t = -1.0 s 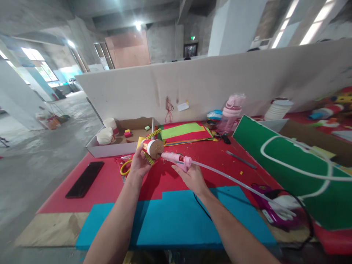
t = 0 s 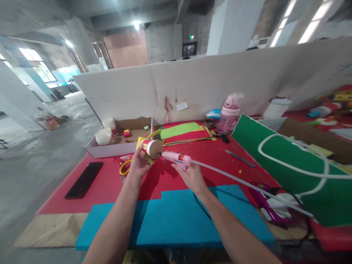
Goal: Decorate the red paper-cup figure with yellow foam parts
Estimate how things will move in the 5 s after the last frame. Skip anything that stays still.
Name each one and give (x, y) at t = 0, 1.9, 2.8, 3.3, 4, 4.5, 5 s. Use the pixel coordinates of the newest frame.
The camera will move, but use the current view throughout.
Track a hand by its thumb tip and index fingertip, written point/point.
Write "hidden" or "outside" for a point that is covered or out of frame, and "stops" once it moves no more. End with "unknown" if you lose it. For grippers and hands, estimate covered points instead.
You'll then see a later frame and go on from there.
pink hot glue gun: (177, 158) (189, 151) stops
small orange tube: hidden (179, 157) (176, 159) (167, 149) stops
right hand: (174, 164)/(175, 161) (189, 152)/(193, 155) (176, 161)/(173, 154) (167, 154)/(170, 145) stops

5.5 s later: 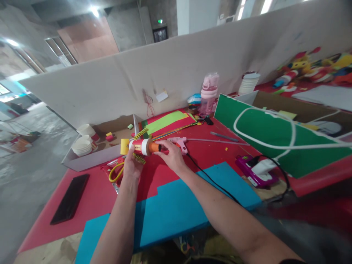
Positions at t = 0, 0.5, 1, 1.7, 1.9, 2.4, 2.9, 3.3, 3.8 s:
red paper-cup figure with yellow head: (140, 147) (140, 147) (147, 149) (156, 152) stops
small orange tube: (154, 147) (156, 148) (161, 154) hidden hidden hidden hidden hidden hidden
left hand: (134, 145)/(139, 142) (135, 145)/(138, 141) (145, 147)/(144, 146) (160, 153)/(153, 146) (161, 154)/(155, 147) stops
right hand: (155, 152)/(155, 143) (157, 153)/(156, 145) (158, 158)/(158, 151) (169, 162)/(164, 151) (163, 163)/(160, 149) (157, 161)/(158, 147) stops

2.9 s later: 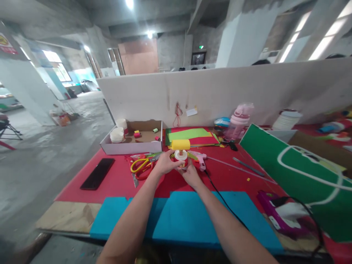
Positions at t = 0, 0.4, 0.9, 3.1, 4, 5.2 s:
left hand: (184, 162)/(180, 154) (184, 162)/(180, 153) (184, 162)/(179, 153) (175, 159)/(172, 149) (173, 144)/(173, 143) (175, 151)/(175, 150)

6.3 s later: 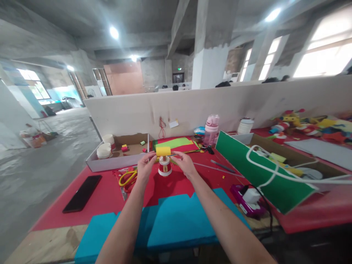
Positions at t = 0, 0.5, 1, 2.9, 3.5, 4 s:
left hand: (156, 156)/(156, 154) (156, 156)/(155, 152) (164, 160)/(162, 157) unknown
right hand: (171, 157)/(171, 152) (171, 157)/(170, 152) (168, 155)/(163, 153) (171, 155)/(166, 157) (171, 155)/(165, 155) (176, 154)/(172, 149)

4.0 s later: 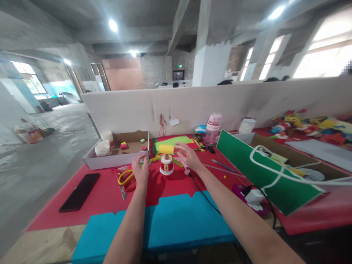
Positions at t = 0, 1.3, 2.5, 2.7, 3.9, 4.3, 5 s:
left hand: (145, 158)/(146, 155) (145, 159)/(146, 157) (159, 160)/(160, 156) (159, 160)/(161, 157) (164, 168)/(167, 166) (183, 196)/(188, 199) (183, 195)/(187, 196)
right hand: (178, 152)/(174, 148) (164, 166)/(166, 154) (173, 152)/(172, 151) (172, 154)/(171, 152) (189, 149)/(187, 149) (186, 147)/(184, 149) (187, 151)/(183, 148)

